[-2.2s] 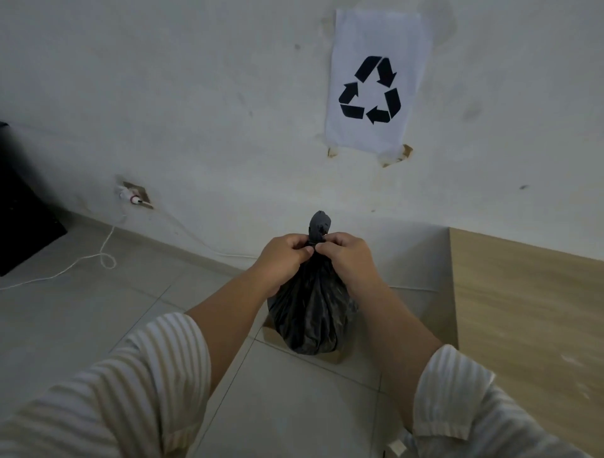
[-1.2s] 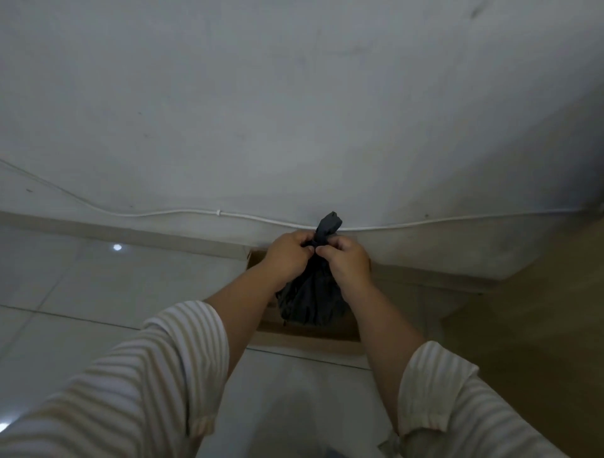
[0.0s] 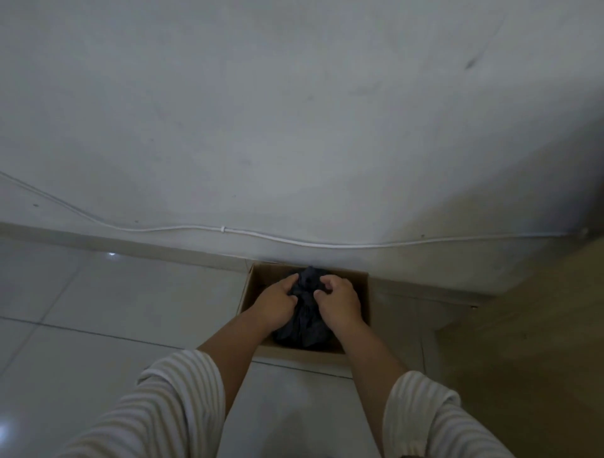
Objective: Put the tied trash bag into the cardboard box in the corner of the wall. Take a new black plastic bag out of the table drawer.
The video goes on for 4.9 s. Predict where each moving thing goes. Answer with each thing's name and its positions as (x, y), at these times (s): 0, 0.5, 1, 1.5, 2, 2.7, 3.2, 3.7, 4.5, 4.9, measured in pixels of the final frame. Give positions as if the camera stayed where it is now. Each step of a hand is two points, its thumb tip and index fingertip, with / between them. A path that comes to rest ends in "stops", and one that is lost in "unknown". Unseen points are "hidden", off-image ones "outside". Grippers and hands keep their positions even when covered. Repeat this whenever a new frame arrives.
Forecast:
left hand: (294, 296)/(297, 273) (333, 135)/(318, 95) unknown
right hand: (316, 289)/(320, 277) (375, 130)/(364, 113) unknown

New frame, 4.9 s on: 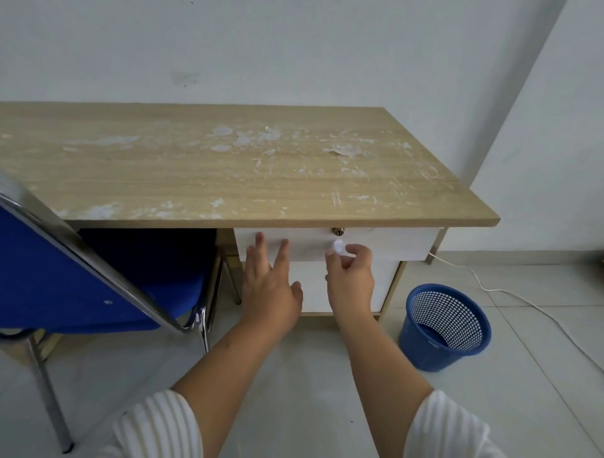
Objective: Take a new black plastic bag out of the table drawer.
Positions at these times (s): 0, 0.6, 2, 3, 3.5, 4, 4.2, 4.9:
white desk drawer: (338, 243) (339, 247) hidden hidden (349, 279) (345, 281) (342, 276) (339, 235)
new black plastic bag: hidden hidden (321, 249) (301, 275) (283, 366) (289, 327) (292, 317) (293, 285)
left hand: (296, 278)/(283, 235) (295, 293)/(280, 246) (292, 310)/(280, 259) (293, 292)/(279, 285) (262, 344)/(237, 362) (273, 337)/(256, 331) (275, 326)/(262, 321) (277, 292)/(265, 286)
right hand: (336, 242)/(343, 246) (341, 257)/(340, 263) (363, 258)/(382, 248) (325, 262)/(329, 245) (345, 315)/(358, 317) (339, 306)/(344, 308) (337, 299)/(340, 301) (332, 244)/(334, 247)

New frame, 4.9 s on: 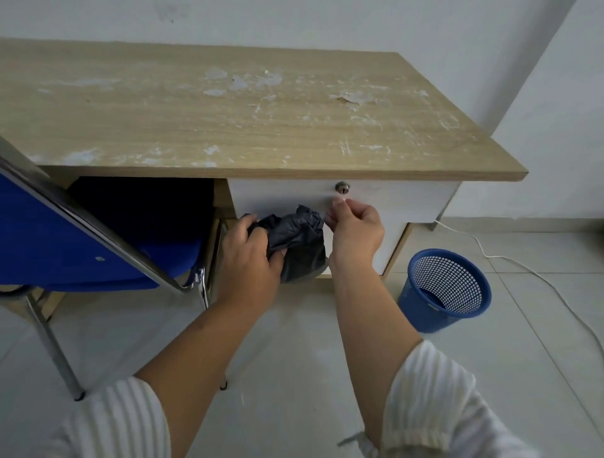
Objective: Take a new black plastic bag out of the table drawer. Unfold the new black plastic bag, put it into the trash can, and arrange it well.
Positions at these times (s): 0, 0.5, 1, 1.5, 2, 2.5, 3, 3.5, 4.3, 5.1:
white desk drawer: (343, 196) (398, 172) stops
new black plastic bag: (294, 244) (307, 261) (486, 65) outside outside outside (486, 235) (461, 257) (467, 251) (460, 245)
left hand: (278, 251)/(265, 245) (285, 262)/(270, 251) (465, 2)/(386, 3) outside outside outside (480, 221)/(475, 220) (445, 255)/(448, 249) (465, 247)/(446, 240) (449, 270)/(428, 250)
right hand: (338, 201)/(340, 204) (343, 234)/(329, 233) outside outside outside outside (510, 230)/(506, 219) (474, 248)/(472, 234) (498, 238)/(490, 241) (478, 246)/(476, 244)

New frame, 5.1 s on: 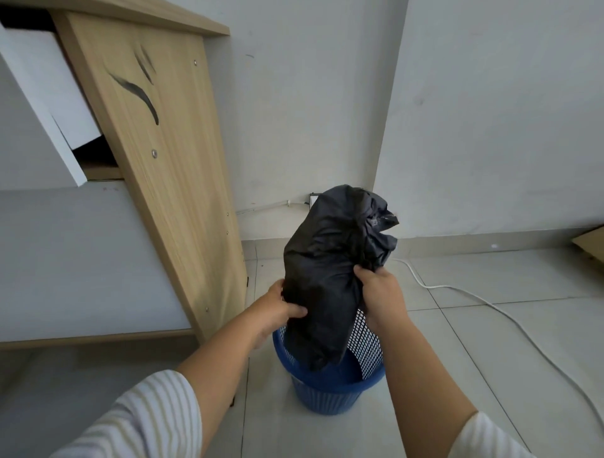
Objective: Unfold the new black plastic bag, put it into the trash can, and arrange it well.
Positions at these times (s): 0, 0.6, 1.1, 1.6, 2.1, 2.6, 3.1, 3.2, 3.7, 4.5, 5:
new black plastic bag: (330, 269) (330, 308) (310, 297) (329, 285) (321, 291) (324, 322) (332, 324) (331, 320) (317, 294) (315, 277) (310, 288)
left hand: (309, 311)/(289, 281) (302, 317)/(302, 299) (315, 263)/(307, 259) (278, 269)/(283, 271) (250, 236)/(250, 227) (319, 275)/(314, 233) (319, 254)/(326, 275) (317, 260)/(319, 266) (303, 241)/(310, 248) (305, 262)/(310, 245) (288, 240)/(297, 226)
right hand: (351, 268)/(348, 264) (357, 288)/(355, 289) (308, 294)/(318, 269) (373, 267)/(366, 270) (383, 317)/(371, 299) (330, 257)/(324, 246) (334, 281)/(322, 275) (339, 287)/(321, 283) (316, 277)/(318, 276) (345, 258)/(380, 225) (315, 279)/(326, 255)

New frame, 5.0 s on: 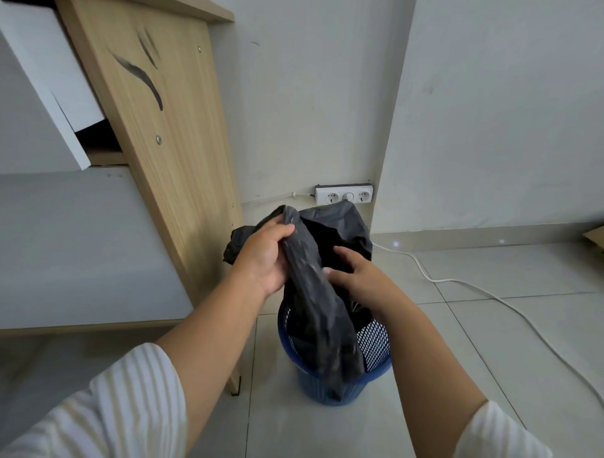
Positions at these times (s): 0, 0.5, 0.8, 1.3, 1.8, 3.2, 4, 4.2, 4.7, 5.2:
new black plastic bag: (316, 279) (310, 286) (325, 287) (331, 295) (325, 297) (334, 296) (346, 276) (346, 271) (337, 286) (352, 288)
left hand: (294, 230)/(303, 216) (280, 235)/(284, 212) (287, 244)/(289, 229) (281, 269)/(281, 253) (302, 237)/(307, 229) (302, 273)/(294, 272) (289, 280)/(284, 279) (284, 248)/(298, 258) (294, 248)/(293, 246) (275, 242)/(288, 247)
right hand: (321, 270)/(333, 246) (355, 292)/(354, 271) (378, 253)/(376, 237) (390, 260)/(388, 228) (322, 259)/(325, 272) (388, 240)/(379, 240) (396, 253)/(384, 251) (378, 292)/(372, 273) (417, 260)/(412, 258) (446, 246)/(427, 244)

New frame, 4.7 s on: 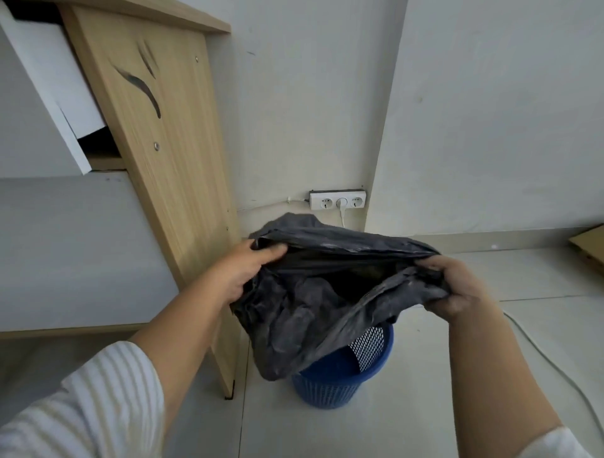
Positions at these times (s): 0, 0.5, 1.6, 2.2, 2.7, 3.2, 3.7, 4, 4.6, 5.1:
new black plastic bag: (328, 288) (343, 289) (326, 317) (338, 312) (333, 331) (324, 331) (344, 344) (341, 350) (342, 358) (345, 343)
left hand: (287, 251)/(286, 250) (268, 245)/(281, 250) (258, 260)/(270, 266) (311, 276)/(303, 296) (306, 295)/(319, 310) (291, 270)/(300, 288) (298, 293)/(291, 299) (294, 297)/(283, 309) (277, 311)/(268, 312) (283, 319)/(280, 303)
right hand: (406, 263)/(401, 261) (432, 249)/(416, 248) (362, 264)/(370, 283) (382, 258)/(374, 256) (346, 255)/(347, 270) (361, 265)/(354, 283) (394, 304)/(387, 313) (397, 300)/(395, 313) (408, 320)/(409, 317) (399, 334)/(404, 310)

